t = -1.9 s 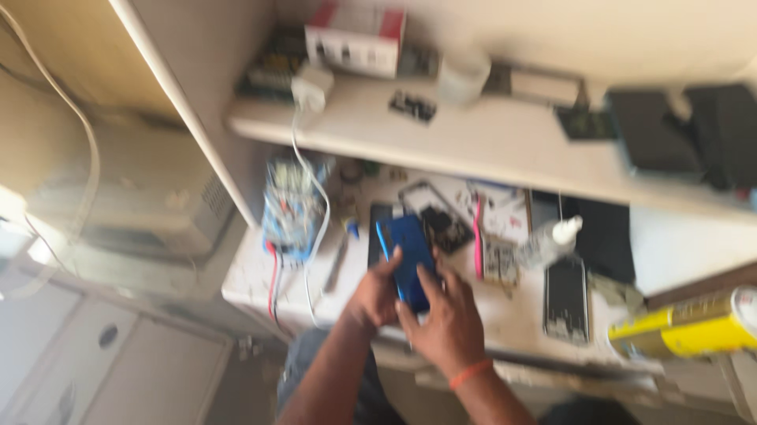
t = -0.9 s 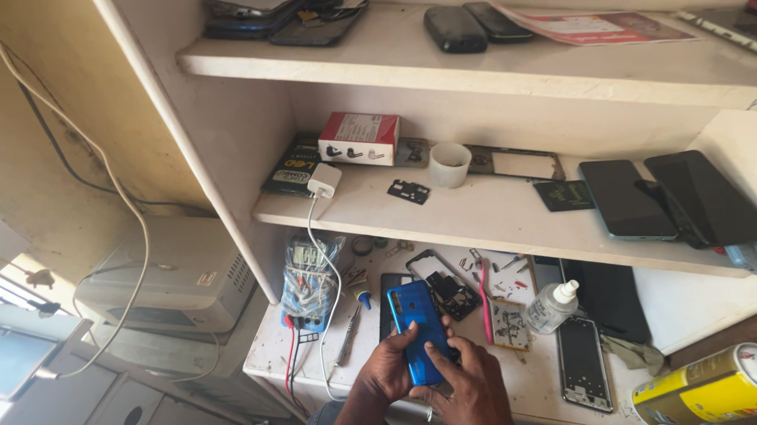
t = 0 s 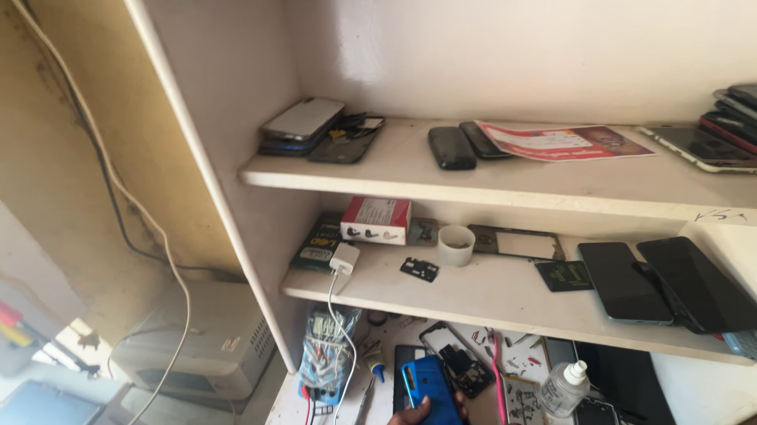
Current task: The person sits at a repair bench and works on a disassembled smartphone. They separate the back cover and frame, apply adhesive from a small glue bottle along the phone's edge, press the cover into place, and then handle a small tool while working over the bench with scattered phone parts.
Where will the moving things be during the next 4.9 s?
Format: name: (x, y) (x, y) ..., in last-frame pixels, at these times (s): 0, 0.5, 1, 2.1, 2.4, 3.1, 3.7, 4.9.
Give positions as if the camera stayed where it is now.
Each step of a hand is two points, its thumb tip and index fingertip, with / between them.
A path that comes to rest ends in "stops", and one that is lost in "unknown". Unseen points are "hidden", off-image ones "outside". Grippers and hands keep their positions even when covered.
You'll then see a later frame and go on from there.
smartphone body with exposed internals: (431, 399) (428, 390) (433, 416) outside outside outside outside outside
blue phone back cover with black inside: (432, 397) (429, 387) (434, 413) outside outside outside outside outside
left hand: (437, 387)/(456, 362) (437, 377)/(458, 355) (425, 382)/(457, 387) (418, 420)/outside outside outside outside outside
right hand: (430, 392)/(445, 359) (446, 411)/(461, 379) outside/(474, 413) outside outside outside outside outside

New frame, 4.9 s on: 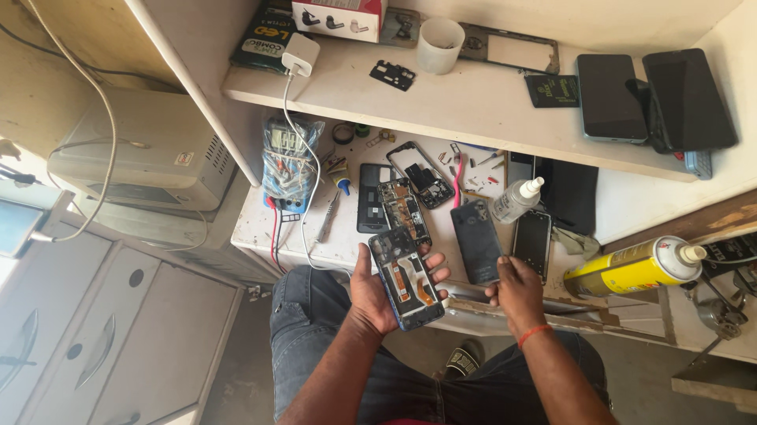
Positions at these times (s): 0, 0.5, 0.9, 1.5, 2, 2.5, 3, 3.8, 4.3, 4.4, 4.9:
smartphone body with exposed internals: (406, 279) (409, 279) (415, 284) (413, 277) (415, 279) (403, 268) (399, 260) (416, 278) stops
blue phone back cover with black inside: (478, 243) (461, 236) stops
orange flex ribbon cable: (422, 289) (423, 290) (431, 295) (431, 290) (435, 293) (438, 301) (436, 294) (427, 280) (430, 291) stops
left hand: (357, 241)/(428, 245) (404, 265)/(430, 248) (414, 260)/(439, 260) (412, 259)/(432, 249) (418, 264)/(433, 260) (403, 254)/(419, 251) (398, 246)/(413, 237) (408, 258)/(431, 264) (417, 278)/(426, 264) (420, 279)/(427, 263) (421, 265)/(426, 263)
right hand: (499, 256)/(491, 260) (489, 258)/(499, 240) (433, 284)/(431, 277) (441, 290)/(442, 301) (450, 284)/(442, 280) (456, 295)/(456, 302) (452, 301)/(456, 295) (435, 266)/(429, 260) (431, 273)/(429, 273) (430, 271)/(430, 271) (437, 269)/(437, 270)

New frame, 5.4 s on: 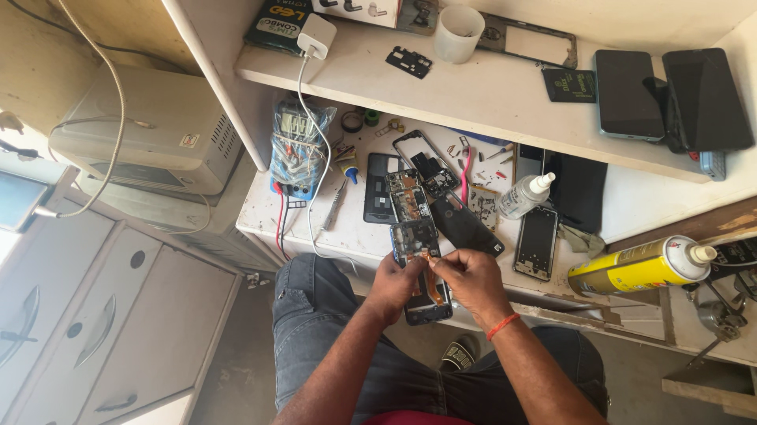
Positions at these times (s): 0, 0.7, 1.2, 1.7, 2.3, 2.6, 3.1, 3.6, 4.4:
smartphone body with exposed internals: (420, 272) (421, 276) (414, 255) (416, 277) (407, 258) (424, 282) (429, 278) (433, 278) (418, 259)
yellow glue tube with blue nozzle: (347, 163) (347, 163) (347, 163) (347, 173) (489, 259) (476, 263) (465, 273) (468, 288) (463, 269)
orange flex ribbon cable: (433, 283) (432, 287) (421, 269) (424, 283) (413, 270) (430, 297) (433, 294) (440, 291) (429, 270)
left hand: (425, 258)/(426, 257) (423, 257)/(424, 257) (422, 236)/(422, 250) (426, 253)/(426, 258) (414, 238)/(416, 242) (431, 265)/(441, 266) (434, 262)/(442, 262) (439, 261)/(443, 260) (420, 245)/(423, 245)
right hand: (433, 262)/(436, 268) (432, 266)/(443, 272) (410, 203)/(412, 198) (347, 163)/(341, 154) (498, 257)/(495, 252) (482, 262)/(482, 253) (463, 280)/(451, 266) (456, 276)/(448, 266) (464, 273)/(459, 275)

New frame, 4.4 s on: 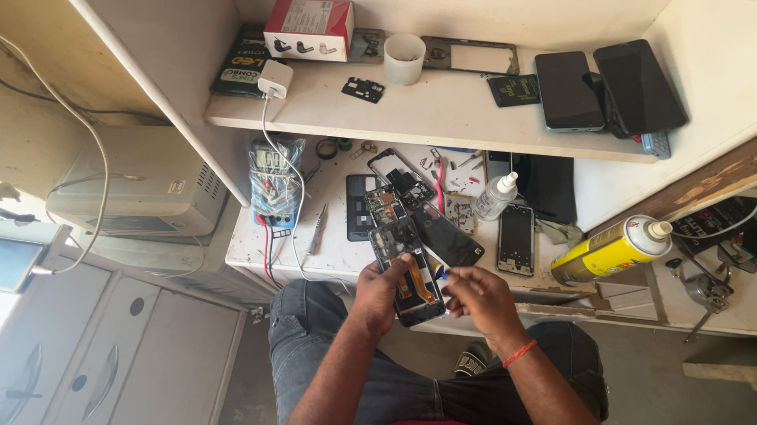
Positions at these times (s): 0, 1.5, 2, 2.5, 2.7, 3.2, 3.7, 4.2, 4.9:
smartphone body with exposed internals: (407, 272) (391, 267) (405, 277) (423, 290) (423, 290) (423, 296) (429, 295) (432, 296) (437, 300)
yellow glue tube with blue nozzle: (444, 275) (423, 265) (423, 265) (451, 301) (451, 299) (461, 238) (450, 228) (448, 231) (448, 234)
orange flex ribbon cable: (419, 281) (405, 275) (415, 286) (432, 303) (433, 301) (430, 308) (435, 310) (438, 312) (445, 318)
left hand: (407, 258)/(410, 258) (388, 254)/(393, 252) (402, 266)/(406, 266) (425, 276)/(433, 275) (427, 271)/(432, 271) (432, 277)/(435, 272) (440, 278)/(440, 273) (445, 281)/(443, 277) (453, 286)/(449, 282)
right hand: (454, 279)/(450, 282) (473, 281)/(475, 276) (505, 233)/(510, 228) (449, 271)/(440, 281) (458, 271)/(450, 279) (490, 240)/(480, 219) (469, 230)/(470, 214) (464, 229)/(465, 221) (467, 231)/(465, 223)

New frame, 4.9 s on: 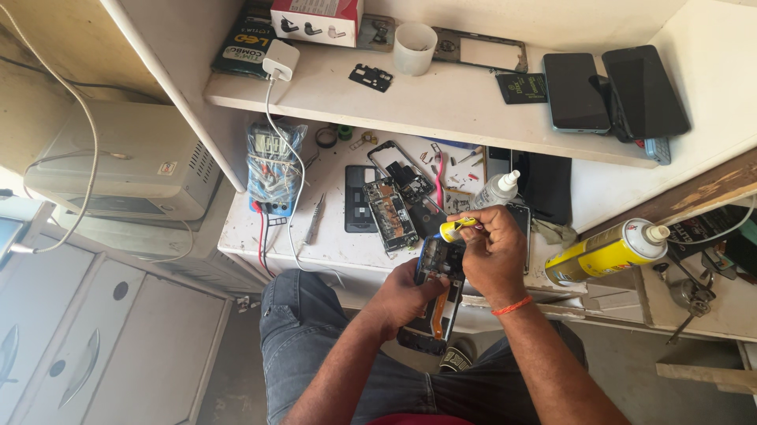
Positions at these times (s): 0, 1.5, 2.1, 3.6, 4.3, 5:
smartphone body with exposed internals: (432, 295) (432, 297) (438, 305) (447, 317) stops
yellow glue tube with blue nozzle: (458, 228) (461, 230) (496, 235) (475, 248) (477, 247) (482, 250)
orange flex ribbon cable: (439, 313) (438, 313) (442, 321) (447, 336) stops
left hand: (448, 282)/(443, 277) (446, 282)/(443, 276) (453, 292)/(451, 285) (464, 312)/(460, 303) (462, 307)/(461, 300) (462, 305)/(459, 297)
right hand: (465, 227)/(464, 219) (476, 225)/(470, 217) (522, 211)/(510, 216) (504, 197)/(483, 238) (504, 198)/(486, 239) (511, 201)/(492, 242)

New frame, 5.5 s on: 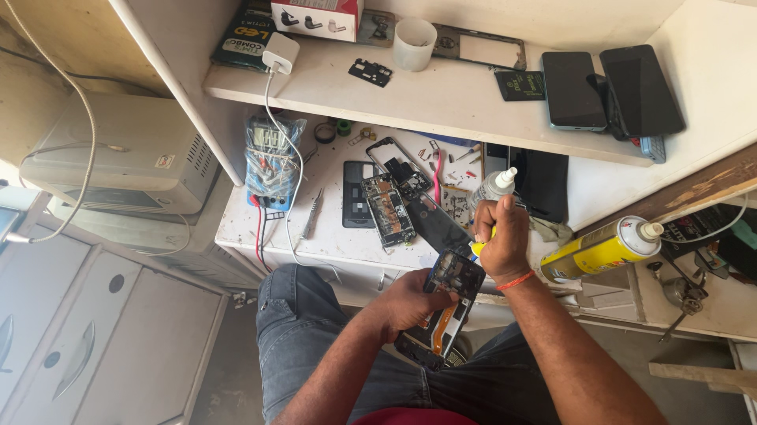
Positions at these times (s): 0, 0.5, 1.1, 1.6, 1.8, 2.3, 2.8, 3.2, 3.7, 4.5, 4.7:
smartphone body with exposed internals: (440, 309) (439, 308) (437, 306) (438, 307) (436, 303) (435, 303) (435, 304) (435, 303) (433, 301) stops
orange flex ribbon cable: (441, 327) (440, 326) (440, 324) (440, 325) (440, 320) (439, 319) (440, 320) (440, 318) (438, 316) (436, 311) (435, 310)
left hand: (456, 300)/(455, 293) (456, 297)/(455, 290) (451, 295)/(451, 288) (454, 296)/(453, 287) (451, 289)/(450, 282) (448, 285)/(448, 279) (449, 285)/(446, 281) (447, 285)/(448, 280) (446, 281)/(448, 278) (442, 278)/(446, 273) (441, 276)/(445, 272)
right hand: (510, 197)/(491, 237) (514, 199)/(494, 240) (520, 200)/(500, 241) (527, 199)/(501, 241) (531, 200)/(504, 240) (536, 197)/(507, 237) (536, 197)/(506, 238) (531, 198)/(504, 238) (526, 198)/(500, 237) (522, 201)/(494, 240) (522, 201)/(493, 242)

